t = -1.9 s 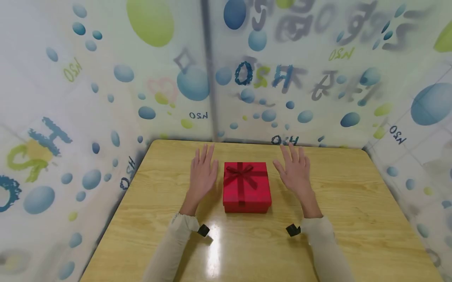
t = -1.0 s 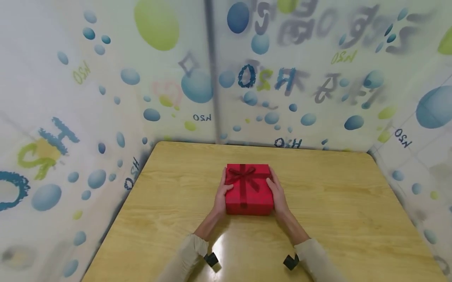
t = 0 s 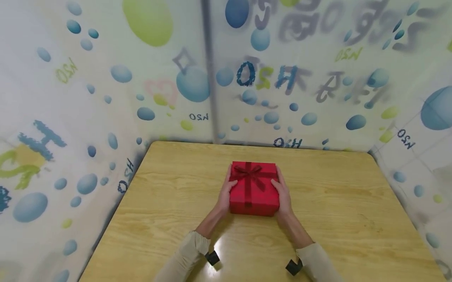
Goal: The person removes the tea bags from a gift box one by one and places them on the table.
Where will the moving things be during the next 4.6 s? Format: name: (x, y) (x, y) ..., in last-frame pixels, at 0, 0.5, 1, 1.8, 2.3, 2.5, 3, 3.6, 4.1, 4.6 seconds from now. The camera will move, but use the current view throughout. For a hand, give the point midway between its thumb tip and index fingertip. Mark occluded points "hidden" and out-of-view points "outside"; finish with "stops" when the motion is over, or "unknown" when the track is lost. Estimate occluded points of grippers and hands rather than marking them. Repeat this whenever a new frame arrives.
red gift box lid with ribbon bow: (254, 184) (254, 182) (254, 181) (250, 177) (239, 174) (229, 176) (211, 176) (196, 178) (191, 184) (191, 187)
red gift box base: (254, 211) (253, 211) (253, 211) (254, 191) stops
left hand: (230, 172) (229, 170) (228, 168) (224, 165) (212, 165) (203, 167) (186, 170) (171, 172) (166, 177) (168, 180)
right hand: (271, 172) (271, 170) (272, 168) (270, 162) (259, 163) (250, 166) (228, 167) (209, 175) (199, 186) (197, 191)

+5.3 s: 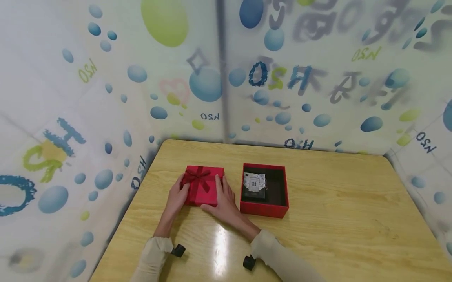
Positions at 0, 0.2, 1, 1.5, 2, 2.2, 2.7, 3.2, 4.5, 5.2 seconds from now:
white and black tea bag: (254, 185) (254, 185) (254, 185) (254, 185) (254, 185) (254, 185) (254, 185) (256, 181) (256, 176) (271, 165)
left hand: (182, 177) (182, 178) (181, 164) (212, 164) (238, 174) (240, 177) (240, 180) (240, 179) stops
right hand: (205, 189) (204, 190) (203, 195) (237, 195) (271, 178) (265, 177) (259, 179) (257, 180) (256, 174) (275, 164)

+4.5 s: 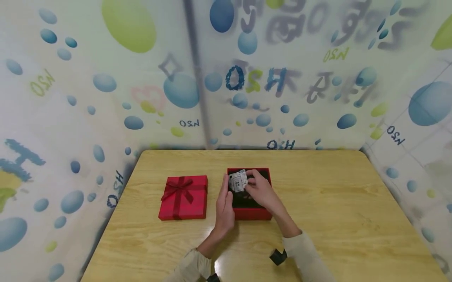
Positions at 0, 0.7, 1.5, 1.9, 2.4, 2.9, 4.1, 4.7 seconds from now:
white and black tea bag: (239, 183) (253, 170) (279, 160) (283, 165) (284, 172) stops
right hand: (240, 180) (258, 167) (285, 159) (289, 163) (289, 170) (290, 171) (294, 168) (279, 163)

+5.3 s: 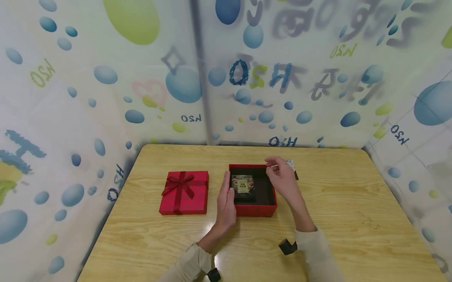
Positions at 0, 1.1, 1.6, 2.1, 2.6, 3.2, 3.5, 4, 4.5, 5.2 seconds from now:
brown patterned tea bag with yellow label: (243, 187) (241, 186) (240, 186) (241, 185) (240, 183) (241, 179) (241, 178) (244, 175) (252, 167) (262, 163)
right hand: (263, 165) (242, 180) (243, 180) (245, 176) (241, 180) (242, 175) (242, 173) (249, 168) (257, 163) (268, 158)

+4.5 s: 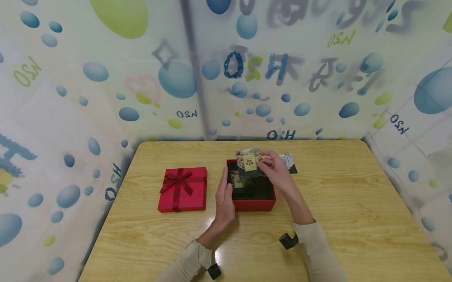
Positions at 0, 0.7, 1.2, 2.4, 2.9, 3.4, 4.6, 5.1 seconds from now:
brown patterned tea bag with yellow label: (249, 163) (262, 159) (275, 154) (316, 158) (313, 160) stops
right hand: (255, 158) (265, 152) (278, 150) (315, 156) (313, 159) (314, 162) (308, 157) (287, 154)

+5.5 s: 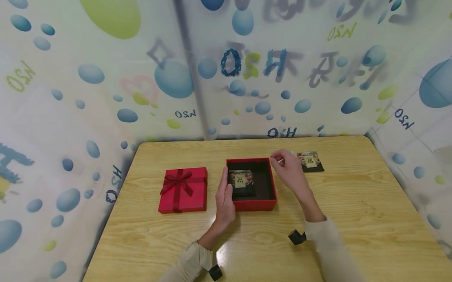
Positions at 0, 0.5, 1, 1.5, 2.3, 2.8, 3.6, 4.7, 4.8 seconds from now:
brown patterned tea bag with yellow label: (241, 182) (241, 182) (241, 182) (240, 182) (239, 180) (239, 180) (241, 177) (283, 160) (287, 159)
right hand: (267, 159) (247, 171) (239, 182) (238, 180) (241, 171) (239, 174) (241, 168) (288, 153) (292, 152)

